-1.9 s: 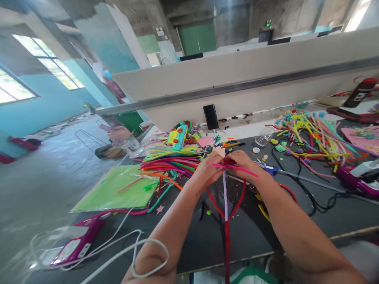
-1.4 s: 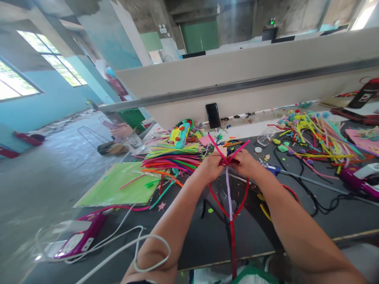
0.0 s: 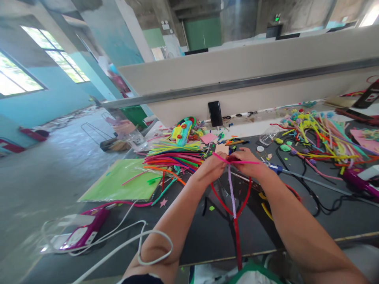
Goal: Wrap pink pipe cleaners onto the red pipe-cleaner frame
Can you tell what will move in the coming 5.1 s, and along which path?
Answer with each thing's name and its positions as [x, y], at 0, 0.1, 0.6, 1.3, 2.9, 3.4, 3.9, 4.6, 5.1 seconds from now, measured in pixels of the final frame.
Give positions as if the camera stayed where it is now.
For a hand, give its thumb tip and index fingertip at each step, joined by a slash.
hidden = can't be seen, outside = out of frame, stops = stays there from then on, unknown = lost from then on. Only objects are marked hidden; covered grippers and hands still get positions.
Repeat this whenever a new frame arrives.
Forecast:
red pipe-cleaner frame with lilac spine: [233, 200] [234, 200] [235, 198] [231, 198] [218, 194] [221, 194] [222, 194] [218, 193] [215, 194]
left hand: [226, 163]/[226, 163] [227, 163]/[227, 164] [227, 161]/[229, 162] [228, 164]/[227, 164] [226, 164]/[226, 164] [225, 165]/[226, 164] [227, 167]/[226, 166] [230, 164]/[229, 166] [220, 157]/[218, 161]

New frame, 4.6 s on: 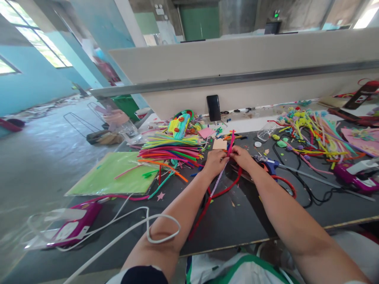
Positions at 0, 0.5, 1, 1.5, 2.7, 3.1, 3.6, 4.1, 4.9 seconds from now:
red pipe-cleaner frame with lilac spine: [216, 186] [213, 188] [218, 184] [226, 181] [243, 190] [245, 192] [228, 176] [233, 176] [222, 178]
pink pipe cleaner: [230, 150] [224, 154] [231, 147] [238, 141] [259, 143] [258, 150] [237, 143] [239, 143] [234, 145]
left hand: [229, 158]/[227, 160] [219, 152]/[216, 156] [225, 143]/[223, 146] [226, 142]/[225, 139] [223, 134]/[223, 131] [226, 147]/[238, 148] [232, 156]/[232, 148] [243, 146]/[243, 147] [235, 145]/[234, 151]
right hand: [231, 155]/[230, 155] [228, 156]/[226, 157] [230, 150]/[229, 147] [238, 146]/[234, 143] [264, 148]/[261, 151] [261, 152]/[259, 153] [239, 145]/[238, 147] [243, 145]/[241, 150] [246, 143]/[243, 149]

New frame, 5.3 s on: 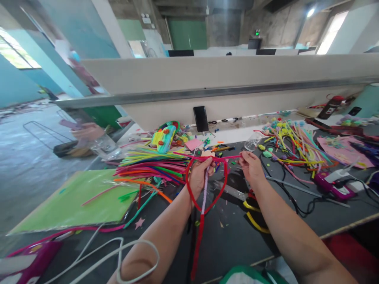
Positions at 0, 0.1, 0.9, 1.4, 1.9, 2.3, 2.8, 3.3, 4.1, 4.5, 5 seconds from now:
red pipe-cleaner frame with lilac spine: [204, 196] [204, 194] [213, 198] [201, 196] [199, 197] [198, 198] [206, 200] [211, 203] [204, 202] [202, 202] [204, 189]
pink pipe cleaner: [216, 159] [214, 158] [215, 158] [212, 158] [213, 160] [214, 160] [218, 163] [219, 163] [221, 166] [220, 165] [218, 158]
left hand: [212, 158]/[214, 163] [210, 157]/[212, 163] [216, 158]/[218, 163] [212, 157]/[213, 163] [216, 161]/[216, 167] [216, 161]/[215, 163] [222, 166]/[222, 167] [225, 166]/[226, 170] [223, 169]/[222, 173] [221, 168]/[220, 171] [194, 162]/[193, 159]
right hand: [242, 153]/[241, 155] [240, 153]/[240, 154] [221, 168]/[226, 166] [230, 178]/[224, 173] [234, 166]/[232, 165] [234, 172]/[228, 161] [229, 166]/[228, 171] [229, 165]/[228, 172] [232, 169]/[232, 177] [233, 175]/[234, 176] [232, 169]/[234, 171]

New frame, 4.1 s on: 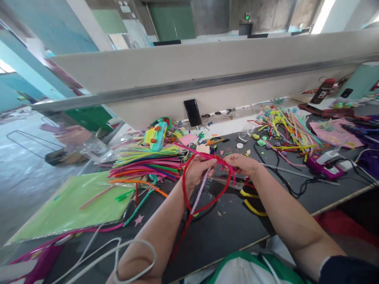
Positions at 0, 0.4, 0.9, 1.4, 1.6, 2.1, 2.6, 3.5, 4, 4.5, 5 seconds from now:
red pipe-cleaner frame with lilac spine: [199, 194] [197, 194] [199, 182] [198, 183] [197, 183] [191, 179] [186, 187] [187, 187] [187, 186] [186, 183] [185, 182]
pink pipe cleaner: [213, 158] [212, 157] [211, 150] [215, 151] [213, 152] [205, 155] stops
left hand: [216, 160]/[215, 164] [213, 159]/[213, 163] [187, 156]/[186, 154] [231, 166]/[229, 159] [230, 165]/[229, 161] [217, 165]/[215, 161] [216, 165]/[214, 162] [216, 168]/[217, 165] [217, 168]/[217, 165] [215, 167]/[218, 164] [215, 164]/[217, 169]
right hand: [225, 160]/[225, 168] [225, 165]/[228, 166] [226, 159]/[228, 162] [227, 157]/[227, 158] [224, 160]/[227, 161] [220, 165]/[222, 168] [220, 163]/[222, 165] [217, 167]/[219, 169] [217, 167]/[220, 165] stops

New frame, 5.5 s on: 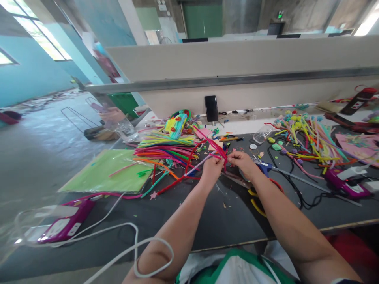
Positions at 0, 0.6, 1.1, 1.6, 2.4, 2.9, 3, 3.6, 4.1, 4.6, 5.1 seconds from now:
left hand: [225, 160]/[223, 168] [225, 160]/[223, 164] [227, 164]/[228, 163] [227, 163]/[228, 162] [229, 165]/[227, 169] [230, 165]/[225, 170] [230, 164]/[225, 170] [231, 168]/[226, 159] [226, 164]/[227, 163] [227, 162]/[228, 164] [227, 160]/[226, 165]

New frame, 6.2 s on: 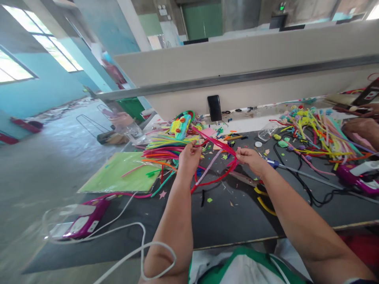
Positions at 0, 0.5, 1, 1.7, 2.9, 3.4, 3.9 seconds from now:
red pipe-cleaner frame with lilac spine: [204, 174] [219, 179] [225, 184] [224, 189] [227, 193] stops
pink pipe cleaner: [220, 144] [229, 148] [231, 151] [224, 150] [219, 156] [220, 157] [218, 153]
left hand: [201, 148]/[197, 141] [214, 155]/[212, 151] [218, 158]/[216, 153] [228, 154]/[228, 152] [225, 155]/[219, 157] [225, 157]/[219, 157] [223, 156]/[217, 153]
right hand: [235, 155]/[239, 161] [241, 150]/[237, 156] [236, 157]/[233, 152] [234, 161]/[232, 161] [232, 160]/[232, 160] [231, 161]/[231, 161] [229, 163]/[225, 156]

